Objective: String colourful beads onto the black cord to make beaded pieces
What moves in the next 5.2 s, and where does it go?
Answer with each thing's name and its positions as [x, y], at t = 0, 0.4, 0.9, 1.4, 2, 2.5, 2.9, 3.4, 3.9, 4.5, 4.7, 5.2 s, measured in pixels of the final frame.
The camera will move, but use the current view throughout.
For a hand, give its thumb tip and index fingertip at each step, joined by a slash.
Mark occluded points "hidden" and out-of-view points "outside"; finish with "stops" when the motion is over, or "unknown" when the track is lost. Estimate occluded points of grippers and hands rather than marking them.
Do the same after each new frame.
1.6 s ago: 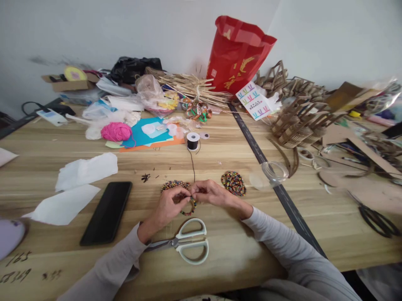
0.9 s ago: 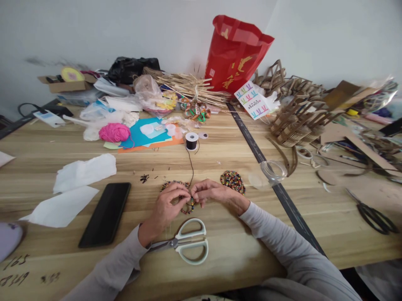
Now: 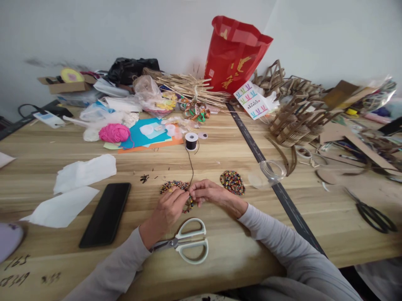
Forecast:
left hand: [185, 199]/[191, 198] [187, 201]/[189, 200] [185, 198]/[186, 205] [183, 200]/[184, 202] [188, 192]/[184, 201] [188, 194]/[185, 204] [185, 201]/[183, 208] [187, 199]/[184, 208] [184, 196]/[186, 201] [186, 196]/[187, 203] [186, 197]/[188, 203] [186, 198]/[187, 207]
right hand: [191, 197]/[193, 197] [190, 199]/[192, 198] [189, 199]/[191, 198] [190, 199]/[192, 199] [188, 196]/[191, 199] [189, 195]/[191, 198] [193, 201]/[191, 202] [195, 199]/[194, 203] [193, 195]/[192, 193] [193, 196]/[192, 200] [193, 196]/[192, 199] [193, 198]/[193, 205]

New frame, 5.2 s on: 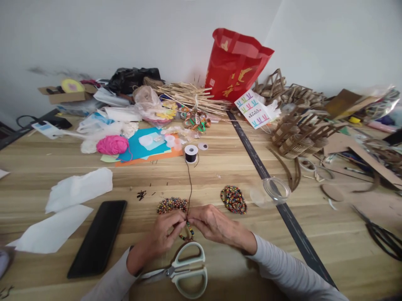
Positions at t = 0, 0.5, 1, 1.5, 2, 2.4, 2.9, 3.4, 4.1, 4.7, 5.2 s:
colourful beaded bracelet: [187, 231] [191, 214] [191, 217] [190, 221] [190, 222] [192, 224] [201, 241] [186, 220] [184, 224] [184, 219] [188, 216]
black cord: [191, 186] [190, 185] [191, 186] [192, 186] [186, 187] [187, 188] [186, 195] [184, 189] stops
left hand: [185, 222]/[185, 232] [179, 214]/[184, 214] [192, 220]/[192, 221] [191, 216]/[191, 220] [190, 220]/[188, 224] [194, 223]/[191, 227] [203, 239]/[199, 241] [190, 211]/[186, 217] [190, 211]/[185, 220] [188, 208]/[188, 217] [191, 216]/[190, 215]
right hand: [192, 223]/[192, 231] [192, 210]/[194, 218] [192, 216]/[193, 221] [197, 201]/[201, 212] [197, 201]/[200, 213] [198, 198]/[200, 210] [198, 198]/[197, 201] [188, 226]/[192, 221] [190, 221]/[191, 224] [188, 216]/[191, 222] [190, 211]/[194, 216]

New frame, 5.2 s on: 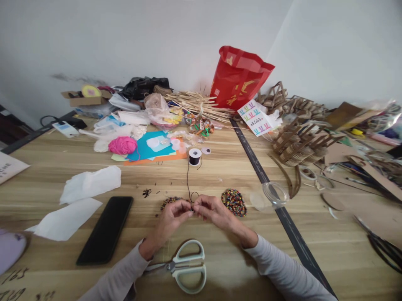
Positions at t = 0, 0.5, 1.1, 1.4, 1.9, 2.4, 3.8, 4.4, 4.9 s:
colourful beaded bracelet: [190, 212] [190, 212] [192, 217] [194, 217] [191, 216] [188, 227] [192, 224] stops
left hand: [193, 213]/[193, 212] [192, 211]/[192, 212] [192, 218]/[193, 219] [194, 216]/[193, 217] [194, 212]/[191, 212] [197, 220]/[195, 217] [195, 218]/[192, 218] stops
right hand: [193, 207]/[196, 213] [192, 209]/[195, 214] [198, 217]/[199, 222] [197, 214]/[198, 221] [194, 209]/[196, 217] [194, 218]/[188, 215] [194, 215]/[196, 221] [194, 211]/[192, 212] [194, 213]/[192, 219]

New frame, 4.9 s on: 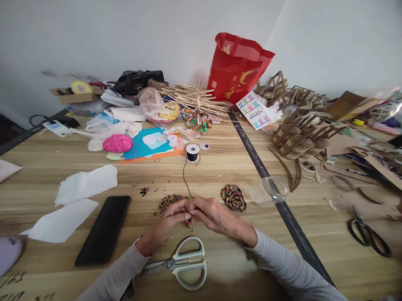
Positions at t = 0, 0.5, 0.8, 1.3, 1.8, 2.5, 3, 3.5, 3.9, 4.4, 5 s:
colourful beaded bracelet: [189, 222] [186, 224] [185, 225] [180, 214] [179, 210] [180, 205] [181, 205] [182, 206] [185, 208] stops
white-handled scissors: [177, 264] [177, 264] [177, 264] [177, 264] [180, 266] [207, 217] [208, 221] stops
left hand: [192, 215]/[192, 216] [191, 215]/[191, 215] [191, 217]/[191, 216] [184, 205]/[182, 205] [181, 203]/[180, 201] [180, 198]/[179, 196] [181, 199]/[179, 195] [183, 201]/[178, 199] [187, 203]/[181, 203] stops
right hand: [192, 211]/[190, 217] [192, 211]/[191, 215] [193, 213]/[192, 219] [194, 261]/[195, 254] [195, 266]/[180, 255] [218, 246]/[201, 211] [220, 242]/[201, 218] [214, 237]/[201, 218] [210, 233]/[200, 220] [210, 233]/[200, 220] [207, 230]/[199, 225]

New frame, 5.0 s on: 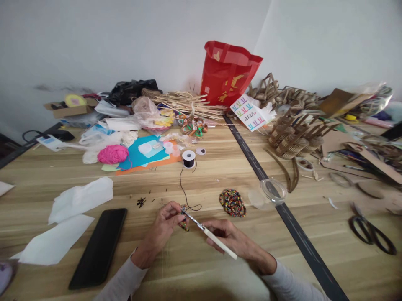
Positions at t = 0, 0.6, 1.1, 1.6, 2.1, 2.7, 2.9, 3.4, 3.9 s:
left hand: [184, 216]/[180, 215] [184, 216]/[179, 215] [184, 214]/[180, 214] [184, 213]/[179, 214] [182, 211]/[178, 211] [187, 212]/[183, 211] [191, 216]/[188, 216] [192, 218]/[190, 217] [189, 216]/[187, 215]
right hand: [205, 242]/[197, 235] [202, 242]/[198, 241] [201, 242]/[197, 230] [203, 241]/[199, 227] [208, 245]/[203, 234] [211, 235]/[204, 222] [209, 235]/[204, 219] [208, 234]/[203, 219] [208, 234]/[202, 222]

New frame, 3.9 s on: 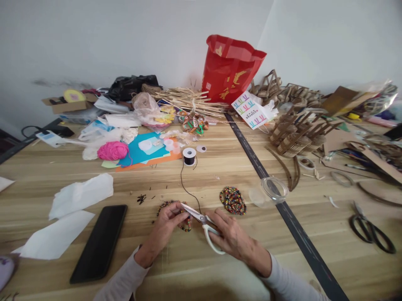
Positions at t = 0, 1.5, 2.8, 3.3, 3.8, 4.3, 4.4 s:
colourful beaded bracelet: [185, 223] [187, 217] [188, 218] [190, 216] [191, 218] stops
white-handled scissors: [208, 223] [192, 263] stops
left hand: [190, 213]/[188, 212] [188, 210]/[186, 210] [189, 213]/[186, 212] [190, 214]/[189, 211] [190, 210]/[189, 228] [191, 215]/[191, 222] [189, 211]/[189, 221]
right hand: [208, 231]/[203, 220] [191, 223]/[191, 213] [191, 227]/[196, 212] [195, 211]/[196, 212] [196, 211]/[195, 207] [195, 212]/[196, 210] [195, 215]/[195, 213]

